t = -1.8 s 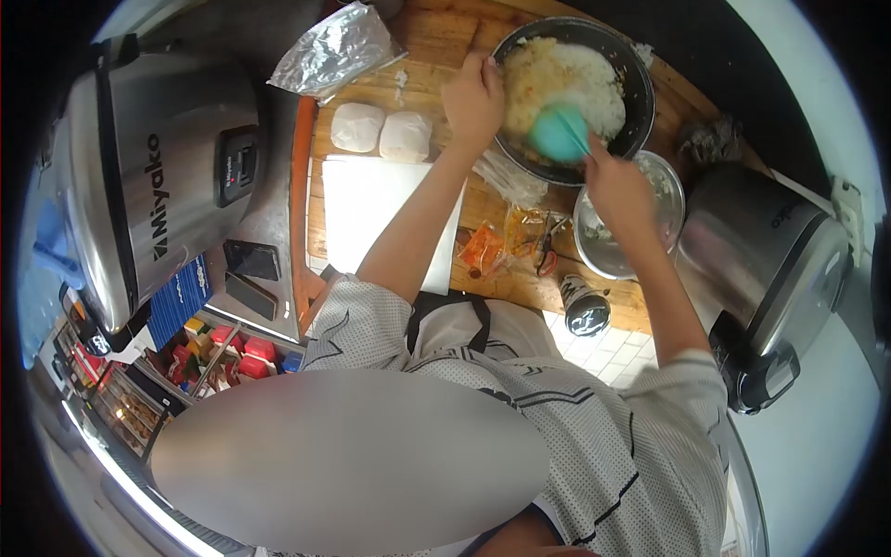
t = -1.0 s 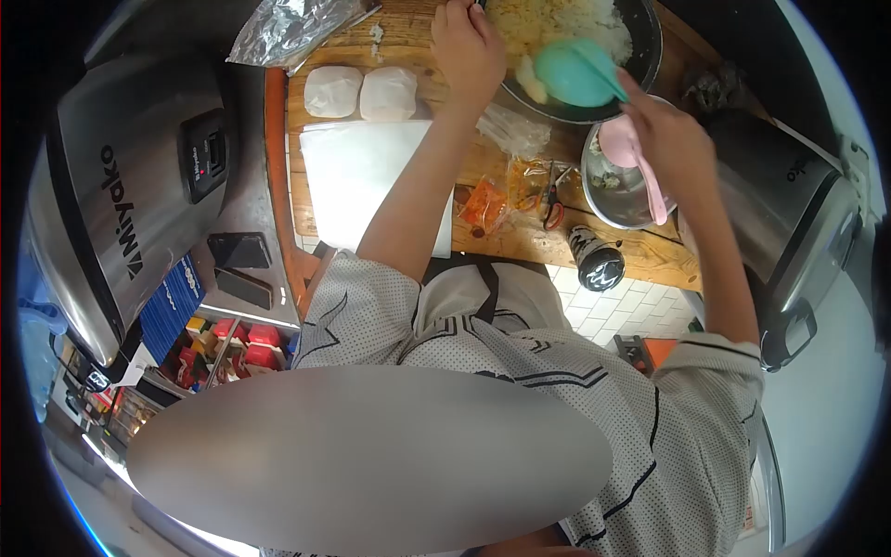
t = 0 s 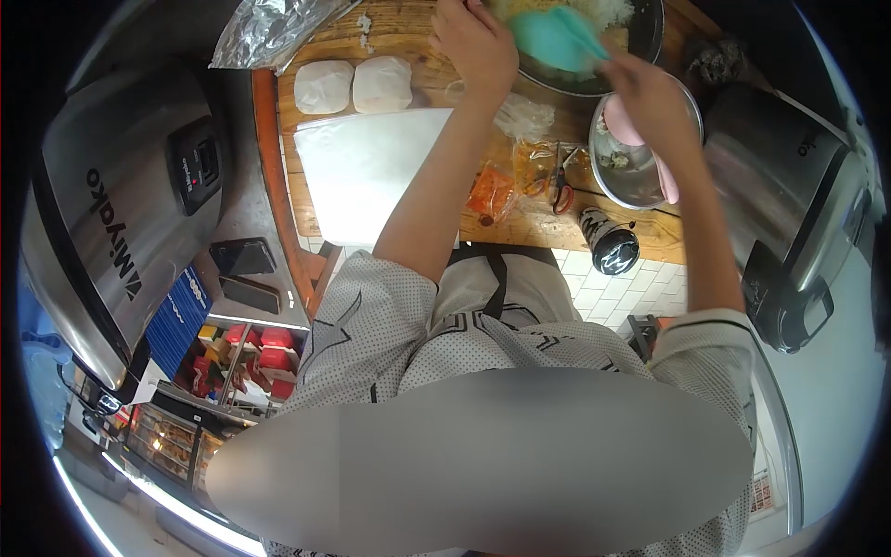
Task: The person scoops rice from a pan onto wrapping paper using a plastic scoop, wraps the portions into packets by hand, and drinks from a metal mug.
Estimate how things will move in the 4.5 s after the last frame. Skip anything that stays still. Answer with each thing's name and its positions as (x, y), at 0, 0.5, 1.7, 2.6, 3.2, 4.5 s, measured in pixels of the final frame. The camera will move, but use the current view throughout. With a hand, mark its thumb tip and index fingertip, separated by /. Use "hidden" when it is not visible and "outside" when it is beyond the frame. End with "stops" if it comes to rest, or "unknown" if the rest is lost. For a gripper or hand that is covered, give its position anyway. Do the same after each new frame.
teal plastic scoop: (560, 39) hidden (624, 53) (569, 8) outside hidden
dark round rice pan: (576, 24) (567, 11) (571, 24) (588, 34) (569, 7) (557, 11)
left hand: outside (489, 15)/outside (493, 22)/outside (499, 20)/(478, 1) (504, 25)/outside outside
right hand: (607, 63)/(604, 40) outside (686, 90)/(670, 56) (586, 19)/(587, 16) outside outside

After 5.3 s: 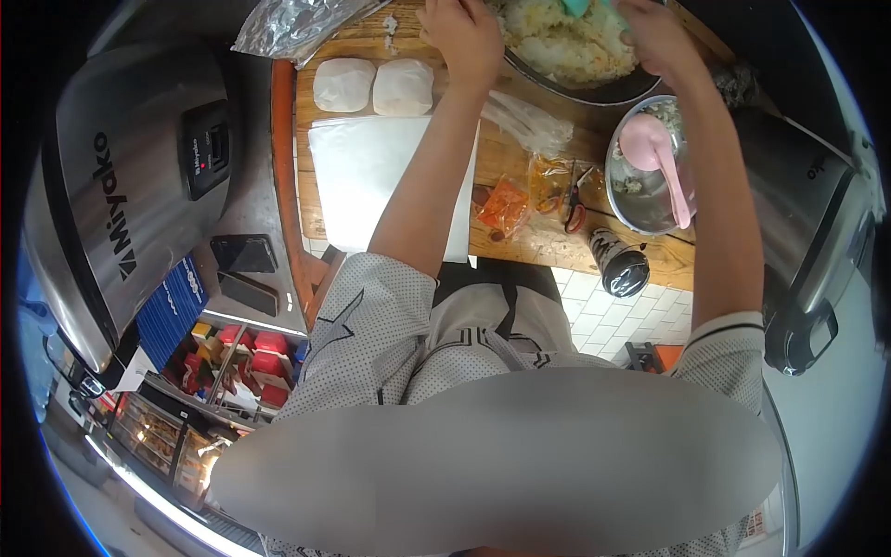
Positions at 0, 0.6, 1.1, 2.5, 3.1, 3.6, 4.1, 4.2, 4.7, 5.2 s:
teal plastic scoop: (576, 7) (626, 28) outside outside (582, 42) outside (516, 5) (546, 30) (573, 7) (604, 9)
right hand: (627, 5)/(617, 6) (693, 72)/(678, 38) outside outside (654, 88)/(617, 41) (663, 14)/outside outside (614, 26)/(555, 3) outside (649, 34)/(646, 15)

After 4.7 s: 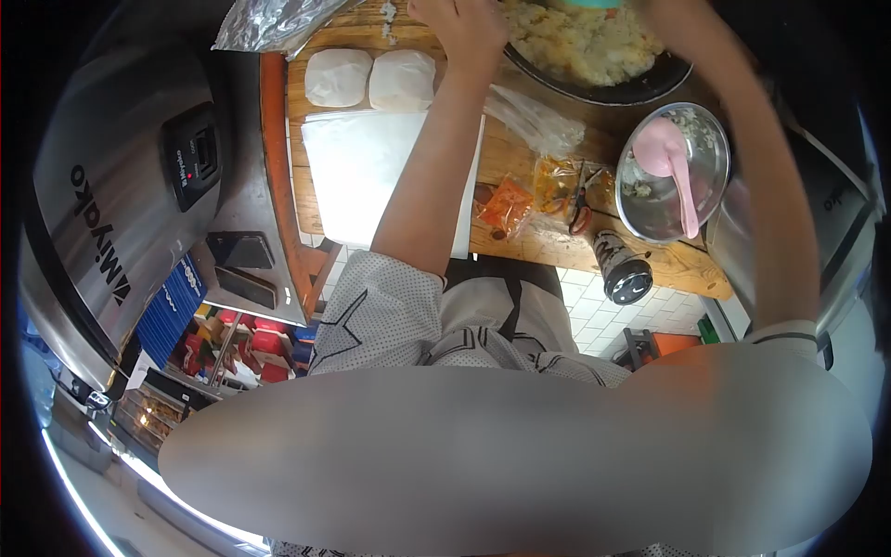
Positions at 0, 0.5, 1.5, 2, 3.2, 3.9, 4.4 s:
teal plastic scoop: (596, 3) (630, 8) (666, 12) (575, 40) outside outside (590, 54)
dark round rice pan: (596, 32) (594, 22) (603, 30) (603, 39) (611, 3) (613, 29) (613, 29)
left hand: outside outside outside outside outside (512, 20)/(484, 2) (501, 31)/outside
right hand: outside (679, 43)/(677, 19) (692, 32)/(697, 20) (624, 56)/(617, 34) (627, 24)/outside (672, 12)/(663, 8) (646, 70)/(633, 68)

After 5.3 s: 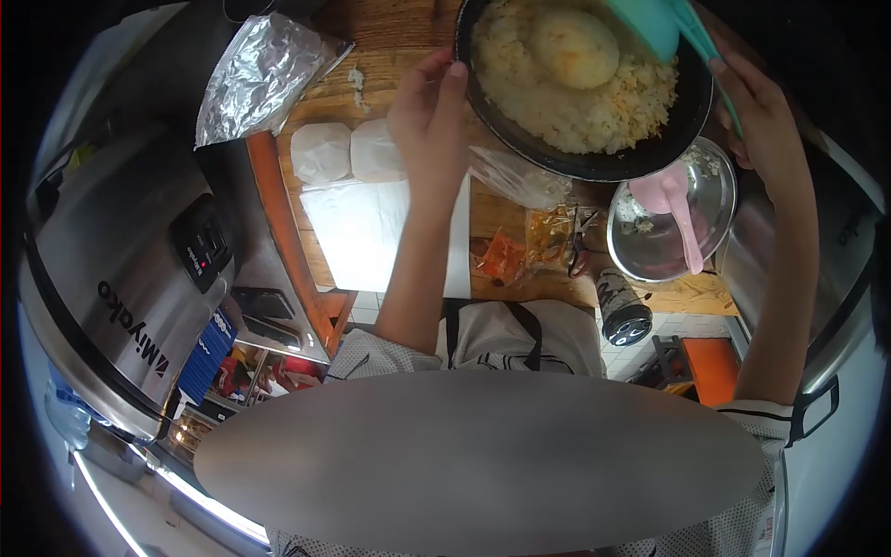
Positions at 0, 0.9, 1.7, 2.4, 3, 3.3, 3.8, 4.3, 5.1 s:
teal plastic scoop: (660, 24) (535, 94) (650, 54) (567, 102) (618, 59) (570, 61) (556, 100) (588, 47) (395, 257)
left hand: (458, 68)/(447, 53) (480, 110)/(477, 108) (480, 114)/(473, 92) (488, 123)/(475, 96) (466, 151)/(458, 120) (485, 119)/(478, 98) (494, 134)/(488, 116) (472, 169)/(462, 133) (370, 306)/(327, 270)
right hand: (710, 61)/(698, 39) (589, 120)/(584, 96) (715, 121)/(681, 122) (631, 125)/(615, 106) (686, 114)/(688, 151) (636, 100)/(614, 93) (619, 121)/(603, 121) (671, 113)/(666, 146) (437, 300)/(414, 284)

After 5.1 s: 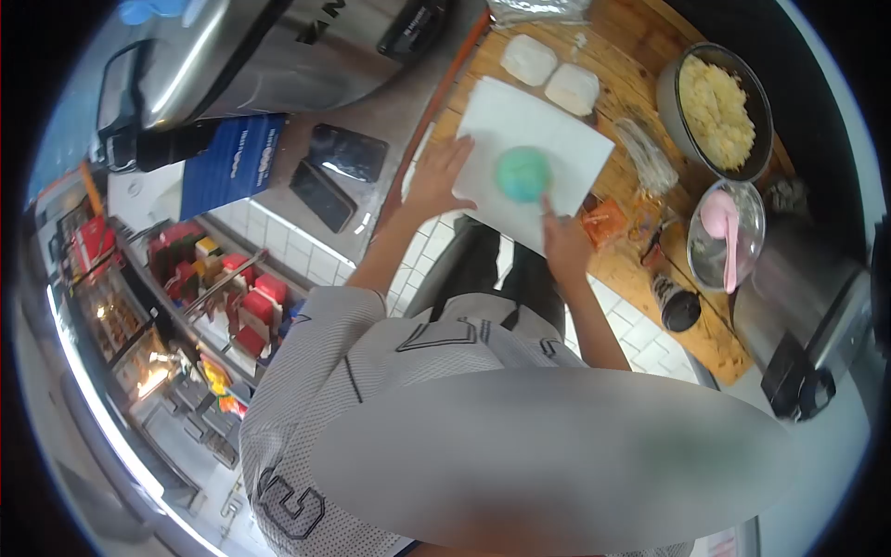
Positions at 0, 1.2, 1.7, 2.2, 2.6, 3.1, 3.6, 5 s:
teal plastic scoop: (523, 175) (518, 172) (746, 148) (733, 146) stops
white wrapping paper sheet: (529, 163) (529, 163) (529, 163) (525, 166) (523, 166) (520, 166) (522, 169) (511, 176)
left hand: (472, 208)/(472, 143) (473, 199)/(477, 134) (477, 193)/(442, 145) (474, 180)/(456, 153) (465, 182)/(459, 184) (458, 187)/(460, 187) (434, 183)/(421, 165) (498, 237)/(512, 238)
right hand: (548, 225)/(545, 195) (532, 205)/(525, 176) (729, 174)/(762, 163) (541, 233)/(549, 216) (521, 250)/(534, 224) (536, 239)/(532, 227) (537, 224)/(543, 226) (518, 215)/(499, 200)

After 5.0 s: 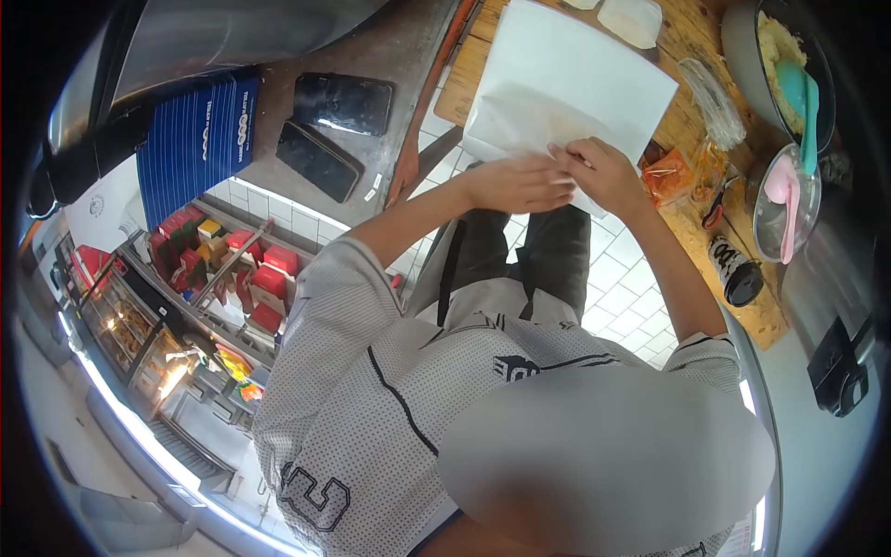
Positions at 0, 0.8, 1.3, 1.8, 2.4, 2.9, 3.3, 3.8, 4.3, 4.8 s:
white wrapping paper sheet: (557, 118) (561, 134) (559, 142) (557, 136) (559, 141) (577, 139) (636, 219) (651, 137) outside outside
left hand: (549, 195)/(568, 197) (500, 152)/(516, 141) (510, 152)/(517, 139) (514, 118)/(513, 97) (526, 160)/(529, 125) (583, 130)/(570, 118) (609, 175)/(662, 194) (618, 126)/(619, 115) (541, 165)/(527, 149) (688, 129)/(677, 106)
right hand: (575, 168)/(553, 150) (585, 188)/(584, 171) (593, 172)/(592, 165) (599, 147)/(620, 133) (589, 161)/(588, 155) (599, 165)/(601, 156) (641, 233)/(654, 224) (656, 144)/(663, 125) outside (817, 116)/(820, 109)

